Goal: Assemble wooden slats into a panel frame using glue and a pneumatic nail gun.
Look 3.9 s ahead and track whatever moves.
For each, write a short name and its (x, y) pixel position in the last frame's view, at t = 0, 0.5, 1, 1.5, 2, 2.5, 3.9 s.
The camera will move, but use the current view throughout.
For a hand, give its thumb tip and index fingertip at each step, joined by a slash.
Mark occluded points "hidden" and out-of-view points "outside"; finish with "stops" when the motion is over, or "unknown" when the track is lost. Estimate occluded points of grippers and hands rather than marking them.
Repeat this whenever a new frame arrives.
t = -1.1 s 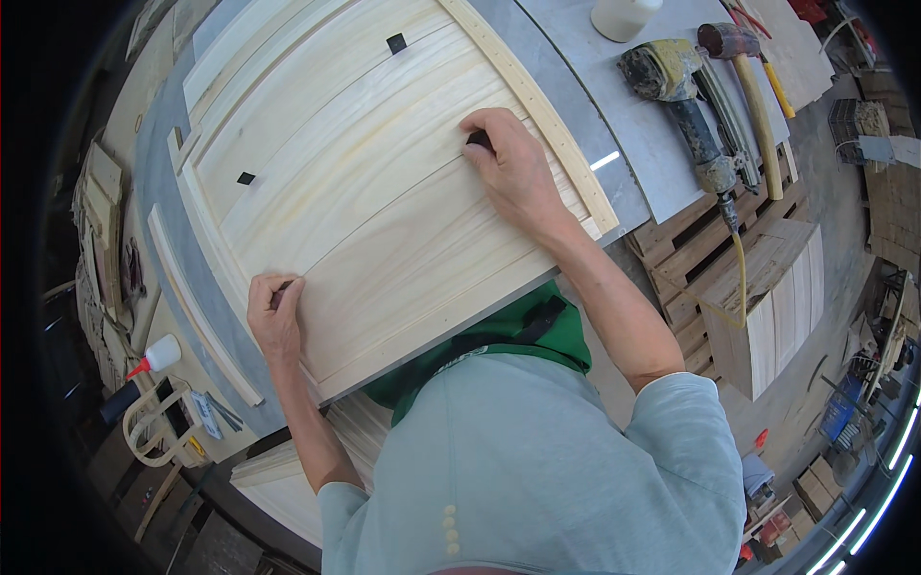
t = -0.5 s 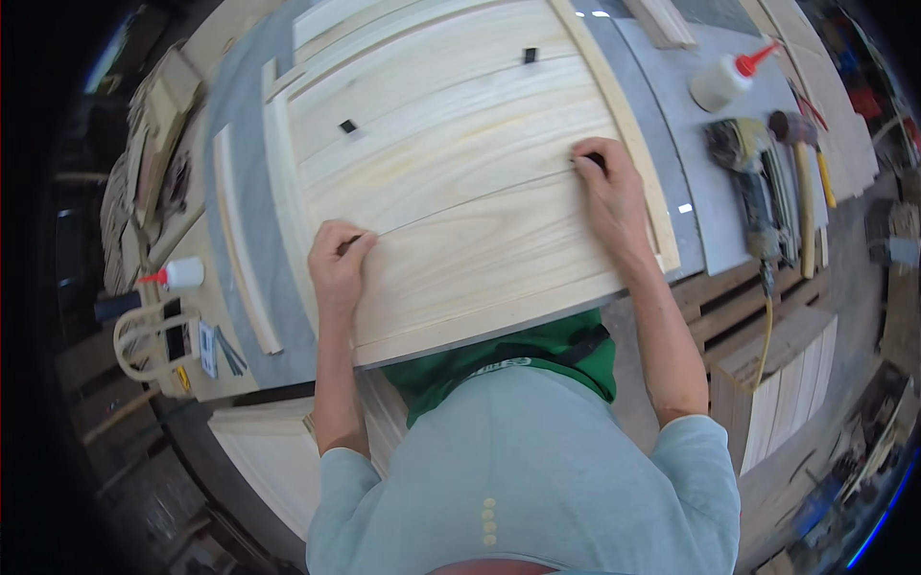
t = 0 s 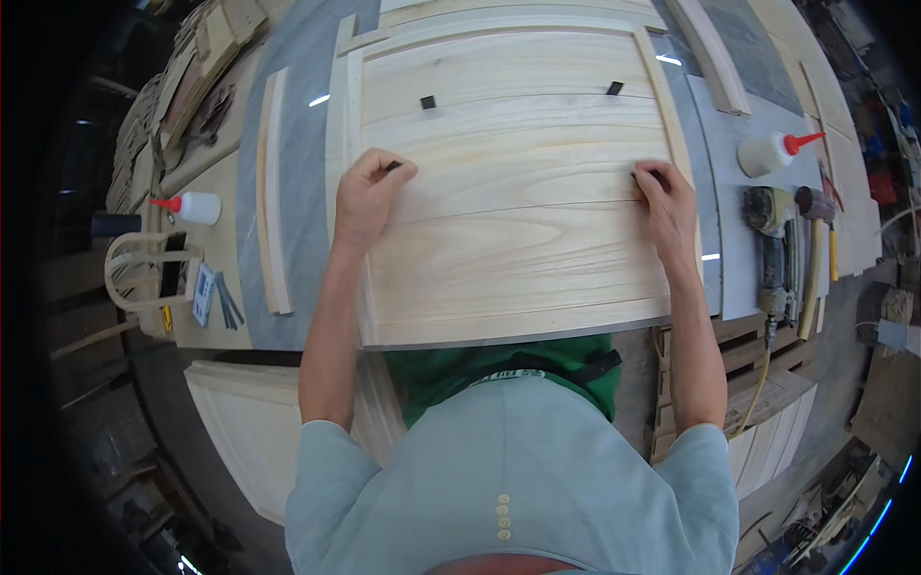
framed wooden slat panel: (511, 162) (511, 162) (511, 162) (511, 162) (511, 162) (514, 184) outside
small black spacer: (391, 167) (415, 110) (404, 116) (315, 260) (318, 246) hidden (315, 275)
small black spacer: (427, 102) (427, 102) (390, 95) (309, 230) hidden hidden (313, 248)
small black spacer: (656, 178) (620, 96) (611, 84) (661, 105) (736, 250) (732, 245) hidden
small black spacer: (614, 88) (610, 89) (600, 84) (651, 100) (739, 240) (731, 233) hidden
left hand: (405, 165)/(403, 167) (433, 108)/(429, 104) (404, 102)/(401, 114) (311, 240)/(314, 247) (318, 230)/(305, 211) (347, 186)/(327, 165) (162, 30)/(186, 17)
right hand: (639, 170)/(637, 166) (610, 91)/(609, 87) (610, 86)/(607, 80) (659, 93)/(655, 80) (743, 232)/(746, 217) (674, 201)/(688, 197) (759, 188)/(768, 164)

